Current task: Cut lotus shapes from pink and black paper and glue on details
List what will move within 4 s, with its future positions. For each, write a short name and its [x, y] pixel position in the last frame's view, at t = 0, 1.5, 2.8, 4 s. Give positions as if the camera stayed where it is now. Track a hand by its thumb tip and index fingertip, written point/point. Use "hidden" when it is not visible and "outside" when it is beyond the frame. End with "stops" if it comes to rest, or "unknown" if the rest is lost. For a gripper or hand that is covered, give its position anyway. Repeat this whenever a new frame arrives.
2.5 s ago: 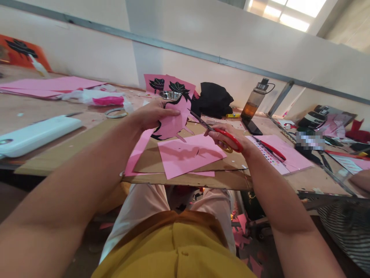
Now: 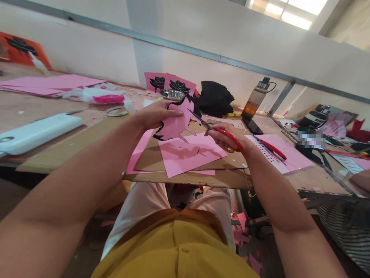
pink and black paper lotus cutout: [176, 121] [177, 123] [181, 123] [185, 126]
left hand: [186, 117]/[181, 114] [187, 120]/[185, 115] [192, 114]/[189, 108] [197, 115]/[190, 110]

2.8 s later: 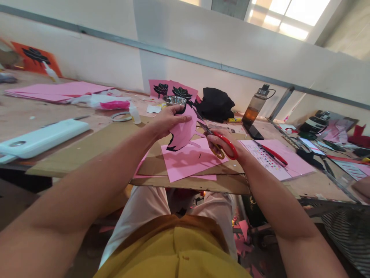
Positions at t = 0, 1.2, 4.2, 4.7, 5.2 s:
pink and black paper lotus cutout: [183, 128] [187, 131] [191, 132] stops
left hand: [194, 120]/[191, 114] [199, 121]/[192, 116] [199, 118]/[196, 117] stops

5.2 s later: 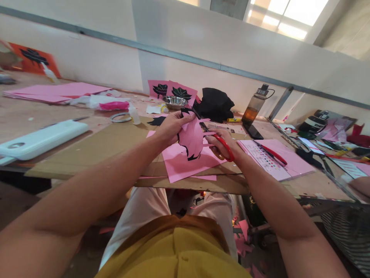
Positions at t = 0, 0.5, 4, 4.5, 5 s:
left hand: [200, 116]/[194, 118] [199, 116]/[194, 118] [202, 124]/[191, 124] stops

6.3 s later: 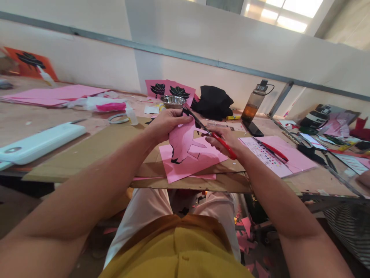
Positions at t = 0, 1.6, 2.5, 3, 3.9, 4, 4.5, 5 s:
pink and black paper lotus cutout: [182, 137] [177, 138] [189, 130] [193, 132] [178, 131] stops
red-handled scissors: [212, 134] [210, 136] [217, 125] [218, 123] [212, 136] stops
left hand: [196, 121]/[191, 120] [193, 124]/[188, 123] [198, 112]/[191, 116] [201, 123]/[198, 121] [190, 124]/[185, 121] stops
right hand: [204, 139]/[203, 139] [205, 140]/[202, 140] [198, 135]/[204, 121] [200, 132]/[205, 121] [205, 143]/[204, 143] stops

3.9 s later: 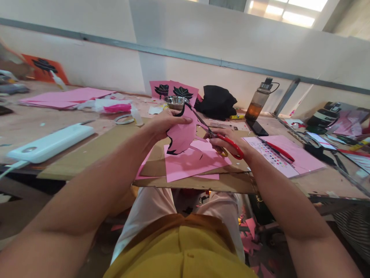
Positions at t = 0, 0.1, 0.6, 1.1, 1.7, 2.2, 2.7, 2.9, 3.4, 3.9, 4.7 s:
pink and black paper lotus cutout: [182, 130] [182, 131] [182, 132] [181, 133] [181, 133] [185, 133] [190, 134] [190, 133] [188, 132] [189, 133] [193, 134]
left hand: [193, 123]/[188, 121] [193, 125]/[188, 121] [195, 124]/[189, 123] [194, 125]/[191, 122] [194, 126]/[192, 123] [196, 125]/[190, 123] [201, 123]/[196, 121] [202, 121]/[198, 119] [200, 117]/[192, 118] [202, 120]/[195, 119] [203, 121]/[198, 119]

